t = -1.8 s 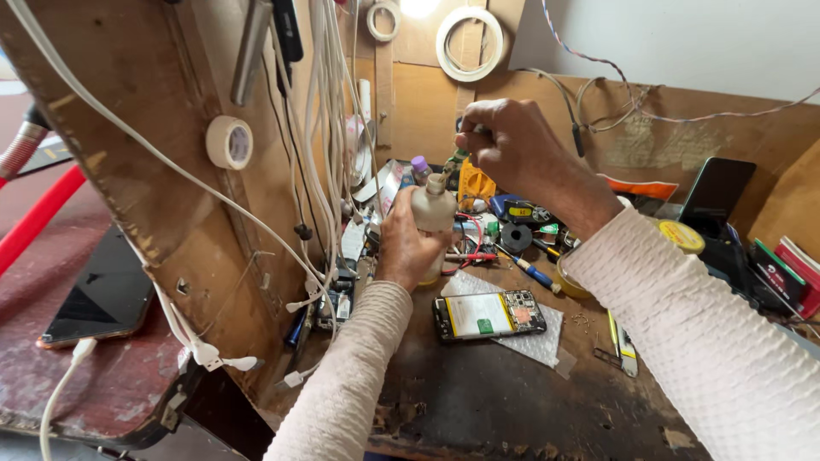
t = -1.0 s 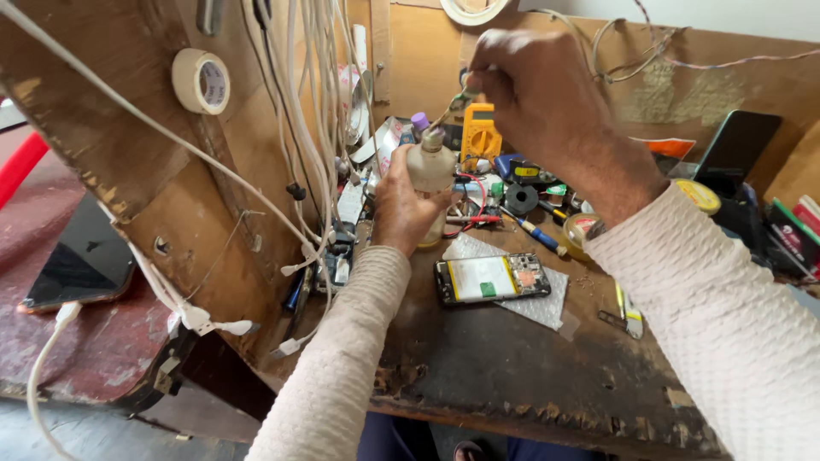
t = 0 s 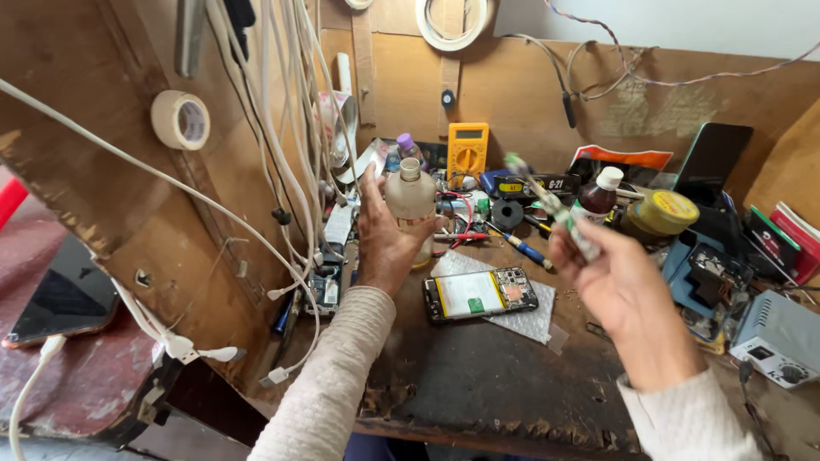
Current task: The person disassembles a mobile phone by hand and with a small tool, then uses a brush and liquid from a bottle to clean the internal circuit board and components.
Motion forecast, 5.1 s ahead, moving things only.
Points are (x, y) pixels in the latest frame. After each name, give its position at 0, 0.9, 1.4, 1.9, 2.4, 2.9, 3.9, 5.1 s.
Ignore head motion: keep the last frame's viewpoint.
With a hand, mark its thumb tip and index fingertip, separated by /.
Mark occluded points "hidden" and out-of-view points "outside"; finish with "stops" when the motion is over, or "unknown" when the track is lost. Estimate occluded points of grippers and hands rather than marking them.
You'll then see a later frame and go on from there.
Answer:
green and white toothbrush: (553, 207) (548, 287) (547, 302) (544, 298) (541, 297) (529, 294) stops
opened phone with exposed battery and circuit board: (479, 295) (489, 287) (491, 277) (484, 276) (485, 278) (484, 279) stops
left hand: (449, 224)/(371, 161) (496, 316)/(486, 256) (507, 304)/(496, 238) (498, 296)/(501, 269) (495, 293)/(496, 275) (492, 293)/(495, 276) (488, 293)/(488, 283) (488, 294)/(488, 283)
right hand: (581, 224)/(569, 219) (558, 308)/(543, 316) (548, 313)/(552, 295) (545, 311)/(547, 288) (541, 309)/(540, 284) (534, 306)/(533, 282) stops

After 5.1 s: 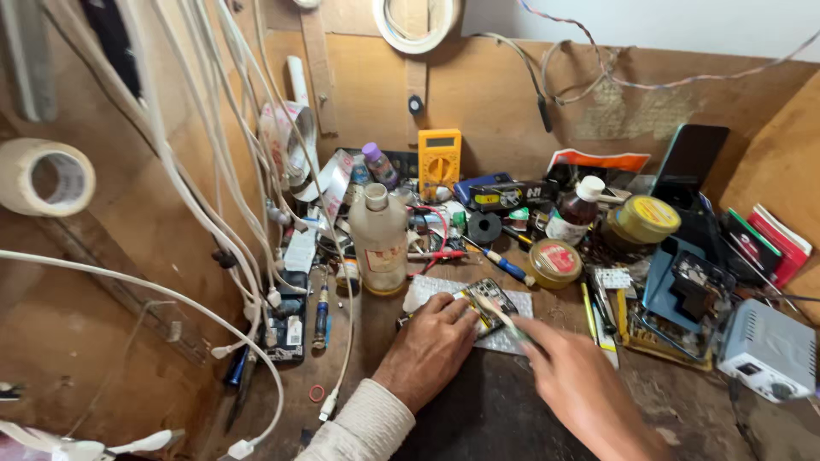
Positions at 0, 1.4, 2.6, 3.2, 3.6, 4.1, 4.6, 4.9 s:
green and white toothbrush: (516, 330) (518, 339) (517, 311) (508, 325) (522, 333) (517, 329) (532, 304) (518, 306)
left hand: (474, 333)/(473, 319) (476, 338)/(480, 318) (476, 336)/(479, 320) (476, 337)/(476, 322) (473, 337)/(476, 325) (475, 338)/(478, 323) (477, 338)/(478, 294) (476, 338)/(466, 270)
right hand: (521, 344)/(517, 316) (526, 446)/(512, 429) (520, 330)/(537, 327) (517, 338)/(509, 310) (519, 339)/(507, 311) (522, 342)/(512, 318) (514, 314)/(511, 317) (493, 309)/(492, 319)

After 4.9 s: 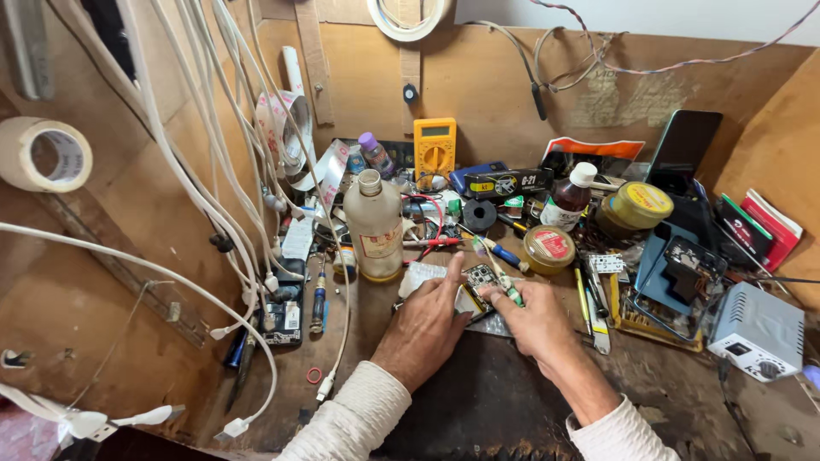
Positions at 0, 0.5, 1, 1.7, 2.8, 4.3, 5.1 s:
green and white toothbrush: (507, 286) (507, 285) (507, 287) (537, 298) (541, 301) (539, 333) (528, 332)
left hand: (467, 317)/(457, 250) (464, 316)/(449, 246) (458, 321)/(471, 256) (467, 315)/(496, 262) (476, 296)/(480, 293) stops
right hand: (483, 290)/(483, 300) (484, 292)/(485, 301) (491, 299)/(482, 302) (524, 313)/(514, 313) (523, 316)/(513, 315) (527, 333)/(526, 311) (515, 332)/(509, 308)

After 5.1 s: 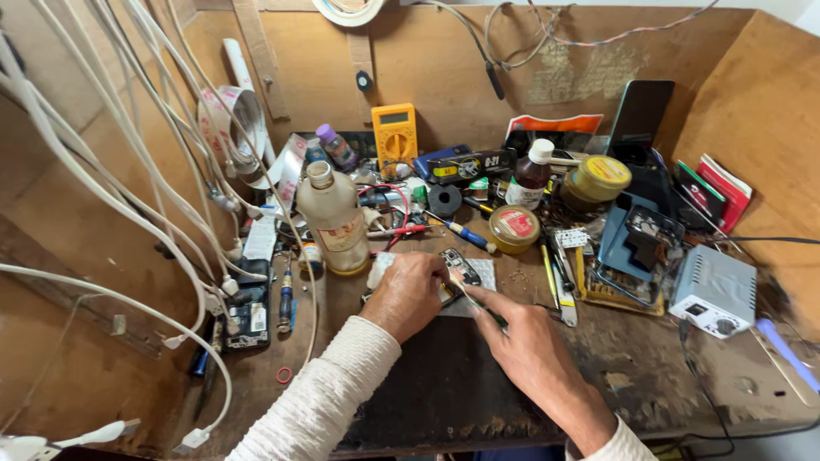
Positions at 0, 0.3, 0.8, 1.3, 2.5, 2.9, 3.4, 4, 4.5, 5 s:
green and white toothbrush: (489, 311) (484, 310) (490, 307) (497, 296) (476, 302) (473, 294) (457, 284) (469, 290) (449, 278) (495, 291)
left hand: (437, 277)/(441, 278) (431, 285)/(431, 252) (433, 318)/(412, 258) (434, 317)/(412, 256) (433, 318)/(406, 257) (433, 316)/(409, 266) (428, 317)/(406, 262) (431, 314)/(406, 271) (426, 313)/(400, 272) (426, 312)/(401, 258)
right hand: (478, 312)/(472, 288) (473, 315)/(464, 288) (484, 308)/(481, 289) (492, 306)/(491, 284) (457, 295)/(452, 268) (461, 298)/(460, 276) (459, 294)/(457, 275) (462, 298)/(458, 276) (454, 291)/(447, 268) (489, 297)/(485, 273)

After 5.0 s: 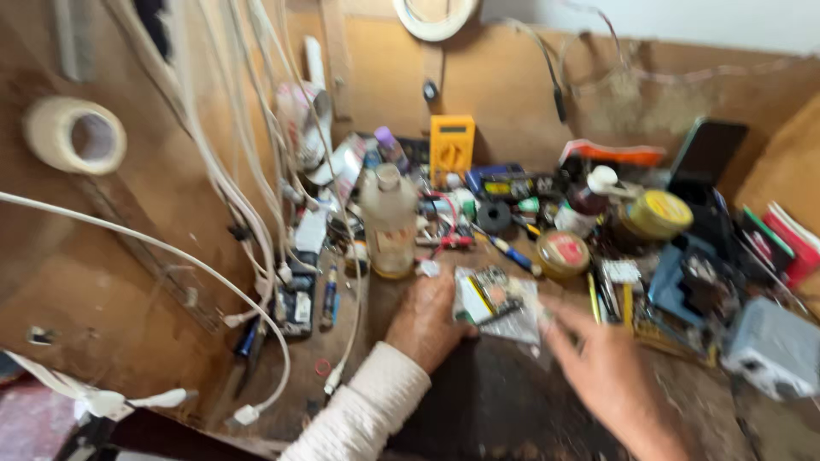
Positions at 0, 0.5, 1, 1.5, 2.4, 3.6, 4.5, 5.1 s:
green and white toothbrush: (547, 318) (555, 324) (558, 331) (548, 333) (532, 326) (518, 312) (511, 303) (554, 329)
left hand: (472, 328)/(454, 271) (502, 334)/(502, 272) (504, 330)/(491, 297) (499, 327)/(493, 299) (485, 323)/(467, 261) (481, 322)/(459, 272) (479, 318)/(456, 274) (487, 320)/(468, 266)
right hand: (541, 323)/(537, 298) (554, 334)/(555, 314) (556, 342)/(556, 322) (544, 339)/(545, 318) (522, 332)/(523, 311) (515, 319)/(514, 297) (511, 315)/(509, 295) (547, 324)/(545, 299)

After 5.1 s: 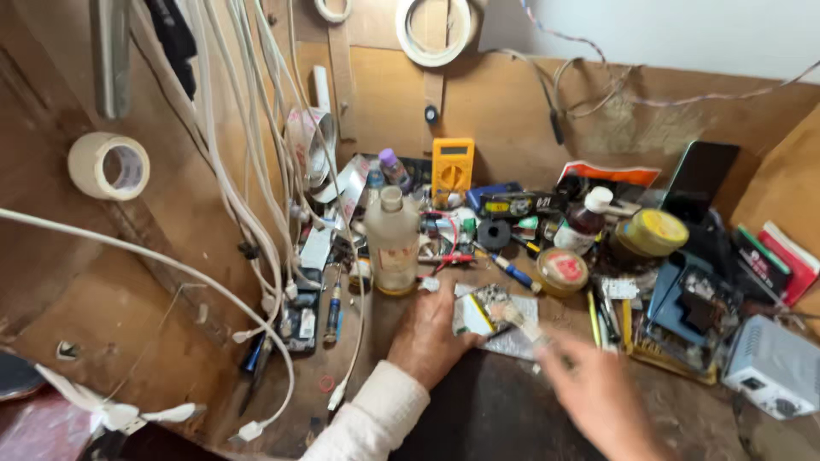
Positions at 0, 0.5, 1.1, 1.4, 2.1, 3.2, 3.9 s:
green and white toothbrush: (543, 341) (588, 328) (568, 342) (568, 345) (546, 322) (531, 306) (535, 311)
left hand: (478, 333)/(459, 280) (476, 342)/(452, 292) (479, 298)/(487, 296) (480, 293)/(481, 295) (480, 322)/(484, 291) (475, 344)/(482, 296) (479, 344)/(481, 286)
right hand: (536, 335)/(535, 311) (587, 337)/(604, 330) (565, 352)/(578, 344) (564, 354)/(577, 346) (538, 328)/(535, 332) (521, 315)/(504, 319) (529, 316)/(522, 329)

